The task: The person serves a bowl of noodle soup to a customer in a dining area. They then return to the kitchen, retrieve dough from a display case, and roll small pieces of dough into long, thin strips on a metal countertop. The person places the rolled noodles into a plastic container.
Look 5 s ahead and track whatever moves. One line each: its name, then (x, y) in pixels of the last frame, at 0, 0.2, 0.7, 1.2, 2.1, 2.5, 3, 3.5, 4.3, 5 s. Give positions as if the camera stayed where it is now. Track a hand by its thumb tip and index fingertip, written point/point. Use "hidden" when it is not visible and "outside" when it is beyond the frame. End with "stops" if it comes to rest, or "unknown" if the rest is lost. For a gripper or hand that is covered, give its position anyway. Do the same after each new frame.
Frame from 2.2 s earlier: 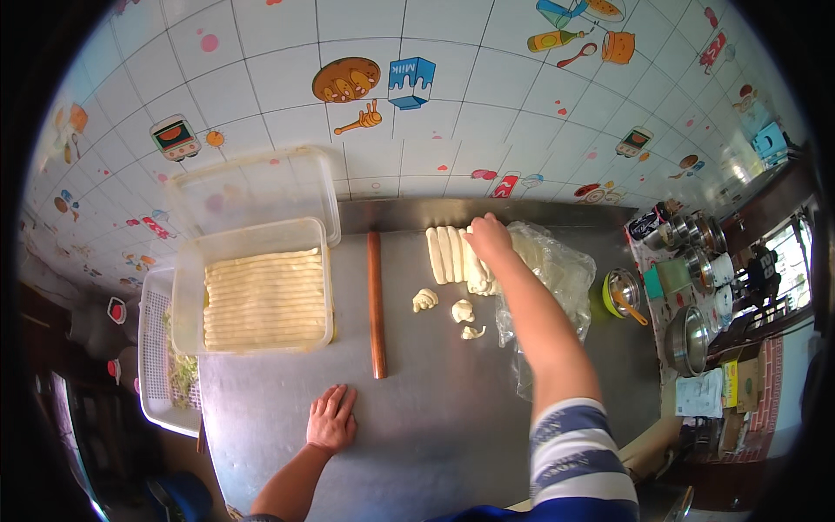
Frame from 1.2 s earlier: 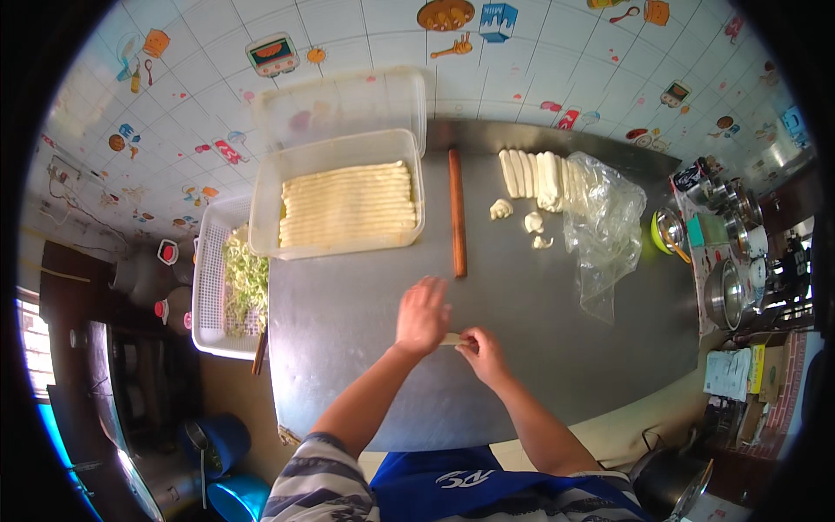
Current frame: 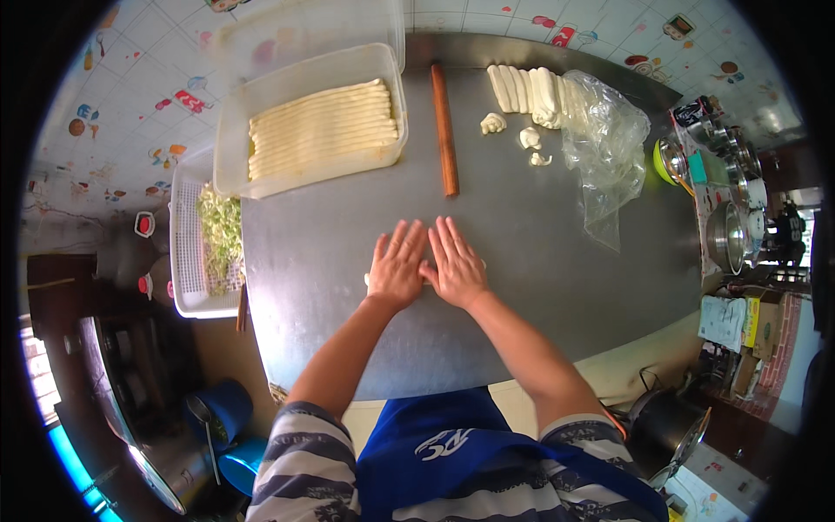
white dough strip: (425, 273) (428, 314) (425, 284) (421, 276) (437, 233) stops
white dough strip: hidden hidden hidden hidden (537, 87) (546, 181) (430, 312) (433, 318) (440, 291) (440, 309)
left hand: (426, 283)/(426, 251) (410, 319)/(413, 290) (381, 287)/(381, 258) (359, 279)/(355, 249) (350, 264)/(349, 242) (352, 256)/(351, 235) (451, 316)/(447, 281) (432, 327)/(431, 297) (401, 292)/(395, 261) (367, 311)/(366, 298)
right hand: (423, 279)/(437, 239) (441, 318)/(447, 278) (468, 283)/(479, 247) (481, 272)/(488, 249) (537, 87)/(546, 81) (536, 184)/(544, 166) (474, 299)/(476, 289) (420, 325)/(432, 286) (482, 279)/(487, 249) (507, 304)/(509, 291)

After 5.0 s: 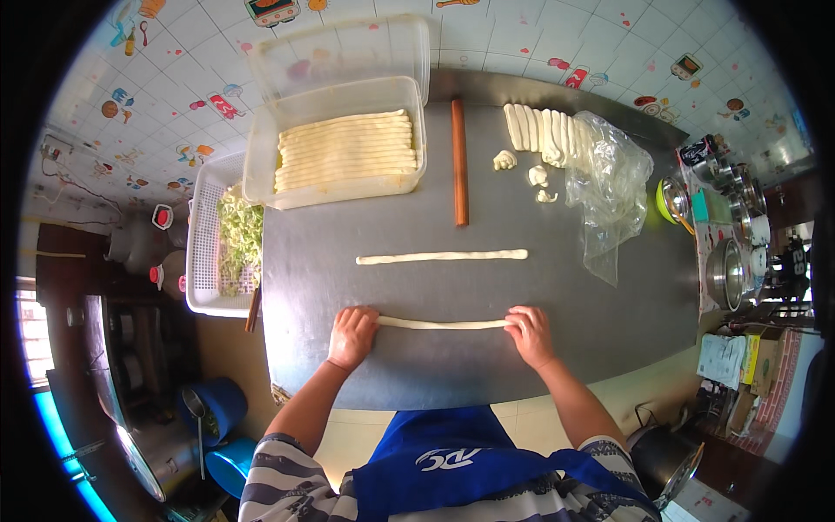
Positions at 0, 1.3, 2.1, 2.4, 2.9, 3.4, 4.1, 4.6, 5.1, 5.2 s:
white dough strip: (442, 326) (445, 272) (445, 254) stops
white dough strip: hidden hidden (549, 117) (542, 120) (543, 212) (443, 327) (447, 333) (449, 330) (445, 261) (442, 260)
left hand: (373, 323)/(373, 311) (366, 285)/(362, 275) (335, 277)/(332, 254) (331, 282)/(328, 259) (332, 274)/(330, 254) (457, 329)/(450, 296) (425, 336)/(429, 307) (400, 331)/(403, 304) (373, 276)/(373, 264) (379, 276)/(380, 261)
right hand: (506, 327)/(509, 315) (517, 280)/(523, 258) (544, 124)/(549, 119) (540, 125)/(547, 117) (539, 217)/(548, 208) (491, 313)/(494, 308) (462, 336)/(468, 303) (496, 334)/(501, 303) (505, 284)/(509, 269) (504, 271)/(511, 254)

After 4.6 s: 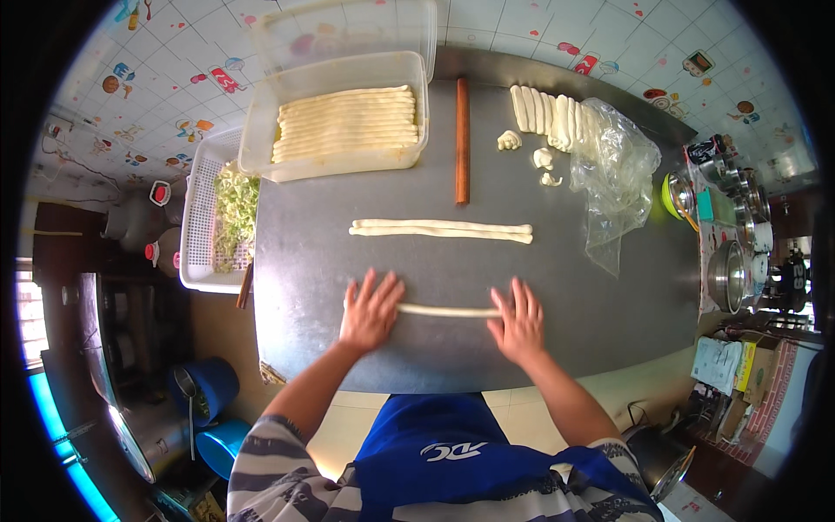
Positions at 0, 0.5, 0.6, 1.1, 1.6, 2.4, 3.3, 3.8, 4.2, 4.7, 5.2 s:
white dough strip: (445, 312) (444, 240) stops
white dough strip: hidden hidden hidden (562, 109) (562, 172) (442, 304) (445, 331) (443, 260) (443, 250) stops
left hand: (394, 311)/(398, 284) (369, 253)/(370, 240) (376, 254)/(377, 238) (400, 302)/(413, 279) (402, 292)/(414, 269) (448, 318)/(454, 288) (395, 353)/(407, 328) (368, 268)/(370, 259) (404, 299)/(418, 279) stops
right hand: (494, 320)/(500, 287) (505, 268)/(510, 252) (505, 254)/(513, 238) (559, 110)/(566, 106) (556, 180)/(571, 172) (432, 309)/(448, 276) (486, 356)/(496, 322) (514, 276)/(518, 268) (548, 175)/(553, 168) (558, 116)/(558, 108) (562, 123)/(554, 108)

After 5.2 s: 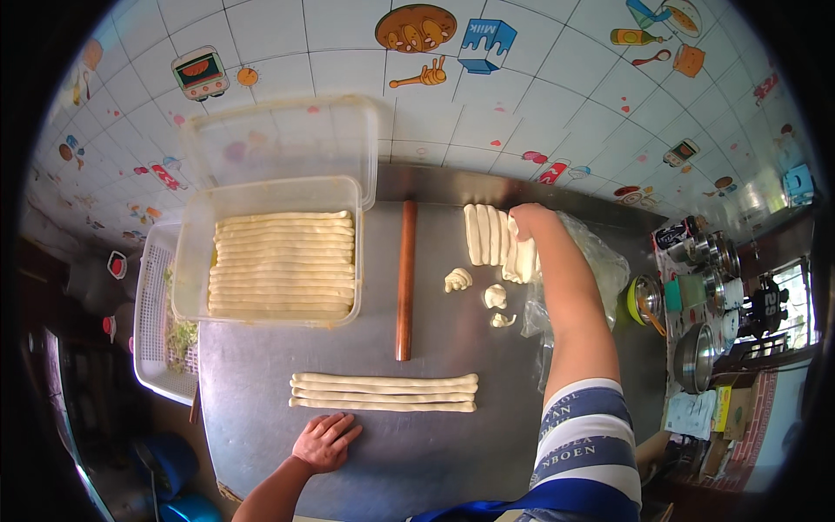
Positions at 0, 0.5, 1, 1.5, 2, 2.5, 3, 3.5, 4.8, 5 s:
white dough strip: (513, 238) (513, 253) (451, 427) (390, 443) (385, 449) (379, 466) (382, 470) (379, 444) (381, 415) (381, 415)
white dough strip: (524, 245) (526, 261) (468, 418) (525, 440) (531, 437) (531, 437) (531, 437) (531, 437) (384, 446) (373, 454)
left hand: (344, 444)/(359, 430) (344, 443)/(359, 428) (444, 434)/(441, 407) (362, 433)/(355, 416) (410, 445)/(409, 415) (367, 464)/(368, 438) (345, 475)/(346, 451) (324, 437)/(322, 414) (324, 423)/(329, 412) (390, 445)/(385, 416)
right hand: (518, 236)/(509, 217) (512, 247)/(513, 232) (466, 419)/(483, 406) (528, 432)/(549, 413) (407, 423)/(405, 410) (381, 470)/(391, 434) (421, 476)/(428, 448) (444, 438)/(454, 416) (424, 452)/(428, 442) (426, 456)/(429, 449)

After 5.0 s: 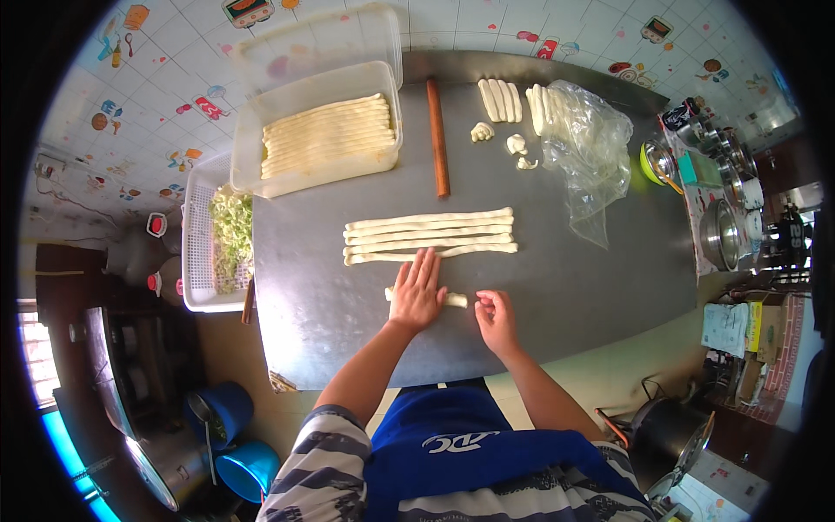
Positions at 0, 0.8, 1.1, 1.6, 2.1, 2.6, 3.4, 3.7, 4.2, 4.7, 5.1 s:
white dough strip: (427, 298) (428, 328) (424, 298) (438, 322) (439, 283) (426, 264) stops
bunch of oiled dough strips: (325, 120) (325, 120) (325, 120) (325, 120) (325, 120) (325, 120) (338, 124) (336, 124) (336, 129) (336, 128) (341, 125)
left hand: (442, 292)/(435, 260) (415, 346)/(413, 315) (413, 307)/(410, 276) (402, 342)/(401, 312) (398, 288)/(394, 256) (323, 244)/(315, 216) (291, 137)/(287, 132) (292, 142)/(287, 139) (290, 163)/(287, 153) (292, 153)/(287, 139) (300, 134)/(288, 127)
right hand: (477, 303)/(479, 294) (438, 341)/(432, 307) (407, 306)/(408, 267) (468, 333)/(472, 298) (482, 273)/(490, 241) (472, 185)/(472, 157) (381, 112)/(393, 105) (374, 115)/(390, 103) (383, 138)/(391, 116) (380, 129)/(390, 110) (371, 112)/(393, 109)

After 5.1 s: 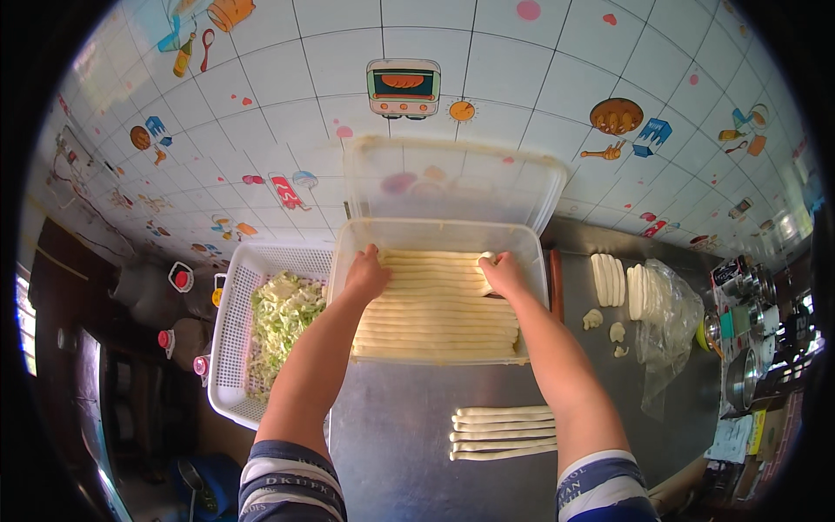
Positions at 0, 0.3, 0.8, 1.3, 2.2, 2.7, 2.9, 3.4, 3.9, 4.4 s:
bunch of oiled dough strips: (434, 271) (426, 273) (428, 274) (430, 274) (432, 314) (445, 319) stops
left hand: (386, 271)/(369, 255) (382, 266)/(370, 254) (381, 262)/(373, 251) (381, 263)/(375, 251) (383, 320)/(381, 298) (413, 357)/(409, 323) (439, 453)/(444, 408) (440, 445)/(444, 398) (450, 434)/(443, 399) (452, 432)/(448, 399)
right hand: (471, 265)/(489, 262) (465, 258)/(485, 259) (465, 265)/(481, 255) (476, 259)/(484, 257) (484, 312)/(488, 294) (531, 326)/(534, 317) (588, 407)/(596, 380) (584, 439)/(593, 389) (580, 420)/(586, 396) (582, 400)/(584, 398)

